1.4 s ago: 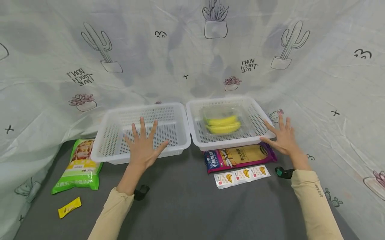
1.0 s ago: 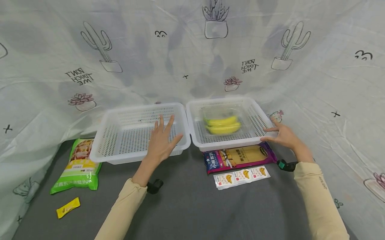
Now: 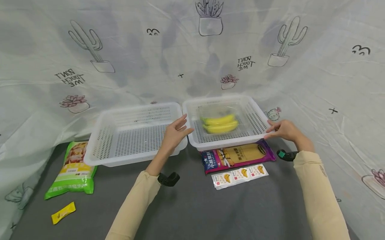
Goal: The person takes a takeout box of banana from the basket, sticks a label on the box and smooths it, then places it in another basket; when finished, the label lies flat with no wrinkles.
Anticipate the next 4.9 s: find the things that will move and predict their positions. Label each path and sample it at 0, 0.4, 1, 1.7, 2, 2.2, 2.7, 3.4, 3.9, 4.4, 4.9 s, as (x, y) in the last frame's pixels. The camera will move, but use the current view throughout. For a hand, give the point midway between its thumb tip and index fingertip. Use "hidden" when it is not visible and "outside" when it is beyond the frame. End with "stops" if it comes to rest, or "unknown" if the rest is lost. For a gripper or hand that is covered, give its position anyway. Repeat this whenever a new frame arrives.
left hand: (188, 121) (195, 120) (203, 122) (205, 120) (206, 120) (207, 119) (211, 122) (218, 123) (217, 122) (214, 124) (211, 125)

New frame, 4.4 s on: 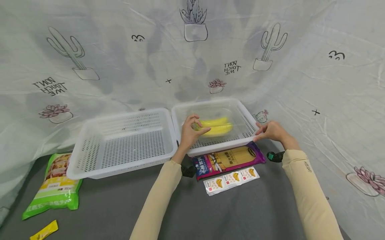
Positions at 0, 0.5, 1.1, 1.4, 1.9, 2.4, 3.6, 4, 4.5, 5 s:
clear plastic takeout box of bananas: (213, 124) (213, 123) (211, 124) (210, 124) (208, 130) (203, 138) (196, 182) (184, 190) (170, 196) (154, 199)
left hand: (204, 128) (201, 129) (195, 130) (192, 130) (186, 138) (179, 150) (167, 207) (156, 217) (137, 226) (119, 231)

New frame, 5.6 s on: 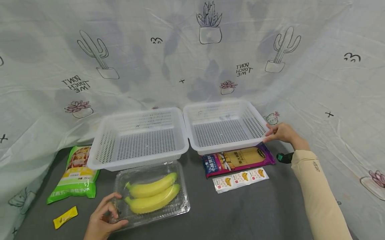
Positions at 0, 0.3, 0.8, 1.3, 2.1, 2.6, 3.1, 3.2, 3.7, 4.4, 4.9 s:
left hand: (118, 221) (116, 220) (116, 214) (117, 214) (164, 201) (215, 199) (221, 185) stops
right hand: (265, 140) (264, 140) (265, 140) (265, 140) (260, 145) (247, 166) (241, 175) (239, 176) (232, 179) (227, 182) (226, 184)

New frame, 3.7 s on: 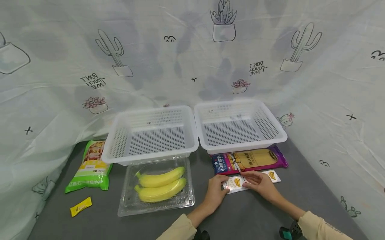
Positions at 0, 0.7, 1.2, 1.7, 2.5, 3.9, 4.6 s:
white sticker label with banana picture: (233, 183) (233, 183) (233, 183) (234, 184) (238, 183) (238, 168) (224, 165)
left hand: (229, 187) (228, 187) (228, 187) (227, 187) (228, 189) (159, 190) (126, 201)
right hand: (242, 180) (237, 183) (236, 185) (238, 186) (246, 181) (242, 169) (229, 165)

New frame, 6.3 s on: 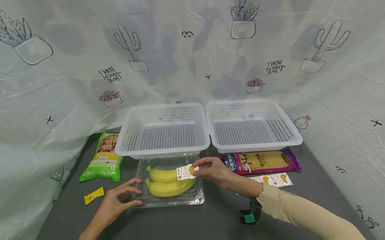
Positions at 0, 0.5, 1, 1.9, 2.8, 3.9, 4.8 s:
white sticker label with banana picture: (187, 172) (176, 174) (171, 176) stops
left hand: (140, 199) (140, 199) (139, 199) (140, 199) (139, 199) (126, 174) (125, 156)
right hand: (191, 172) (179, 173) (173, 172) (167, 171) (164, 168) (187, 201) (185, 192)

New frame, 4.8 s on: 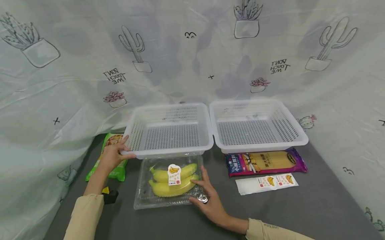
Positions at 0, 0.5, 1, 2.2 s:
clear plastic takeout box of bananas: (171, 181) (171, 181) (176, 184) (176, 170)
white sticker label with banana picture: (174, 175) (174, 176) (179, 177) (181, 160)
right hand: (188, 192) (190, 197) (196, 199) (203, 184)

